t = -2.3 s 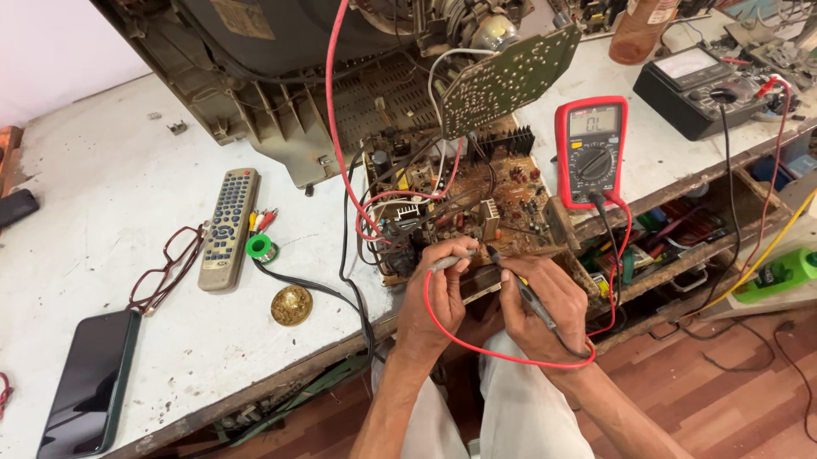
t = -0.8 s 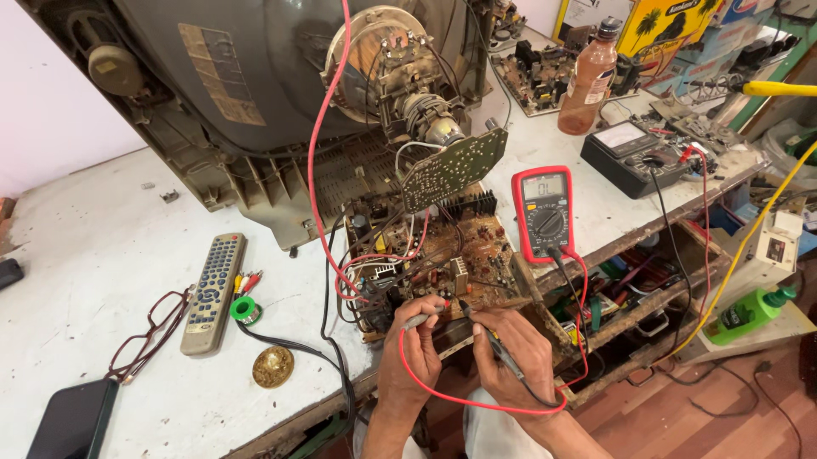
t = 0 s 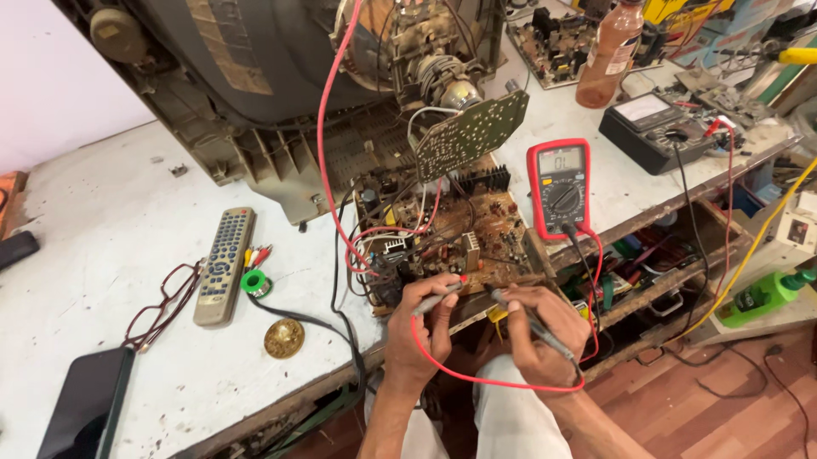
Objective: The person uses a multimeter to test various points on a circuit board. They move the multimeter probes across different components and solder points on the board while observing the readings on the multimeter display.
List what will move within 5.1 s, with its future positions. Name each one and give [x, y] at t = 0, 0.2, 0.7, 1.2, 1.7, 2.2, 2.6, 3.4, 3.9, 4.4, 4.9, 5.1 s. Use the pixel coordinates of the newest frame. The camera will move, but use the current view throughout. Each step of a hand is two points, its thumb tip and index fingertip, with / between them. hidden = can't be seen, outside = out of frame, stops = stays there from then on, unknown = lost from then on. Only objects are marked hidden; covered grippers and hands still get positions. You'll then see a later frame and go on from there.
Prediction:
red-tipped multimeter probe: [438, 296] [440, 302] [441, 307] [439, 306] [443, 312] [447, 312] [444, 313] [477, 300] stops
black-tipped multimeter probe: [536, 326] [540, 321] [533, 321] [532, 321] [540, 317] [548, 304] [563, 298] [560, 312] stops
left hand: [451, 295]/[440, 289] [457, 300]/[446, 292] [459, 303]/[451, 297] [454, 301]/[451, 296] [456, 301]/[454, 289] [462, 301]/[453, 286] [461, 305]/[451, 286] [494, 302]/[497, 274] [497, 298]/[501, 272] [498, 297]/[501, 272] [493, 297]/[500, 270] [490, 298]/[499, 271]
right hand: [516, 300]/[509, 297] [524, 294]/[518, 289] [518, 297]/[512, 291] [516, 295]/[510, 289] [522, 285]/[522, 280] [531, 280]/[536, 274] [544, 275]/[543, 269] [543, 292]/[539, 286] stops

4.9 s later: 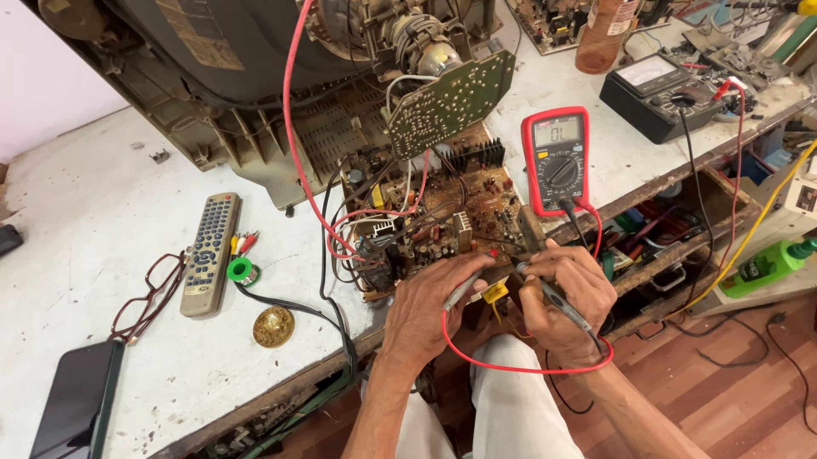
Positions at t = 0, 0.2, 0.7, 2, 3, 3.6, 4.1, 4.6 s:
red-tipped multimeter probe: [466, 283] [465, 283] [457, 285] [456, 287] [456, 287] [436, 296] [407, 312] [406, 313]
black-tipped multimeter probe: [554, 297] [553, 296] [557, 282] [559, 254] [555, 263] [547, 281] [538, 297] [503, 294]
left hand: [482, 283]/[489, 255] [478, 284]/[488, 255] [479, 284]/[478, 261] [476, 287]/[477, 265] [476, 287]/[477, 262] [454, 286]/[454, 275] [422, 295]/[427, 289] [422, 294]/[427, 290]
right hand: [536, 275]/[530, 267] [535, 275]/[530, 268] [540, 264]/[536, 257] [533, 246]/[530, 238] [532, 252]/[528, 242] [524, 265]/[517, 257] [513, 278]/[508, 274] [482, 275]/[480, 268]

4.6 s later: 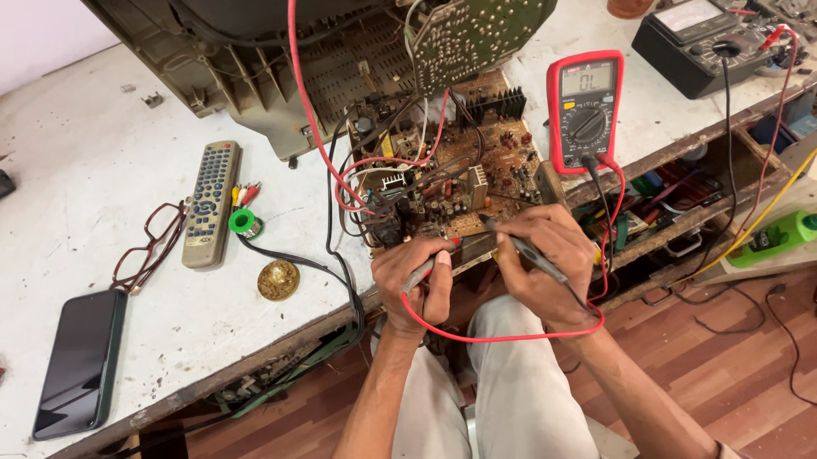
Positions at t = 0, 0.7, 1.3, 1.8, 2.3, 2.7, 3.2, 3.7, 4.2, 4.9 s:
red-tipped multimeter probe: [425, 269] [425, 267] [428, 265] [425, 261] [426, 262] [429, 257] [412, 265] [407, 257] [372, 282] [390, 291]
black-tipped multimeter probe: [527, 251] [521, 256] [512, 258] [517, 268] [514, 266] [512, 264] [517, 263] [512, 264] [505, 269] [484, 282]
left hand: [442, 249]/[447, 246] [441, 248]/[446, 244] [443, 249]/[448, 241] [438, 245]/[440, 234] [438, 249]/[440, 239] [443, 242]/[446, 233] [424, 247]/[428, 234] [417, 237]/[411, 226] [391, 261]/[390, 253] [405, 265]/[406, 265]
right hand: [505, 232]/[504, 224] [500, 237]/[500, 226] [492, 238]/[491, 227] [497, 248]/[496, 237] [493, 244]/[494, 237] [491, 245]/[491, 238] [497, 240]/[498, 236] [488, 245]/[492, 235] [484, 253]/[484, 242] [463, 266]/[459, 254]

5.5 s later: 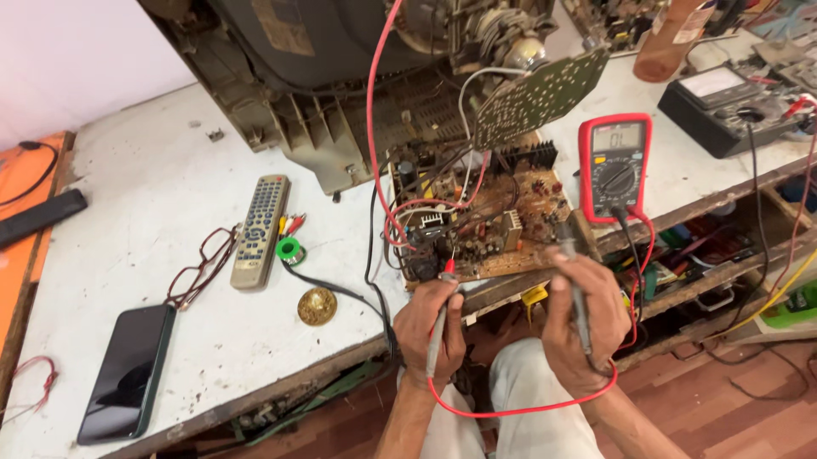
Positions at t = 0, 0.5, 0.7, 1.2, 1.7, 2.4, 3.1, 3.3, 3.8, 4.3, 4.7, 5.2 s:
red-tipped multimeter probe: [440, 317] [443, 306] [425, 303] [452, 301] [509, 308] [495, 279] [485, 274] stops
black-tipped multimeter probe: [577, 296] [604, 265] [576, 294] [558, 311] [595, 232] [573, 238] [562, 238] stops
brown main circuit board: [485, 215] [484, 215] [473, 218] [469, 222] stops
left hand: [456, 292]/[451, 285] [455, 282]/[447, 274] [438, 278]/[432, 268] [470, 275]/[455, 260] [527, 286]/[515, 266] [483, 266]/[498, 248] [500, 258]/[495, 255] stops
right hand: [556, 271]/[560, 259] [583, 259]/[588, 242] [559, 285]/[557, 272] [546, 300]/[539, 288] [571, 215]/[557, 216] [547, 235]/[535, 229] [533, 240]/[525, 231] stops

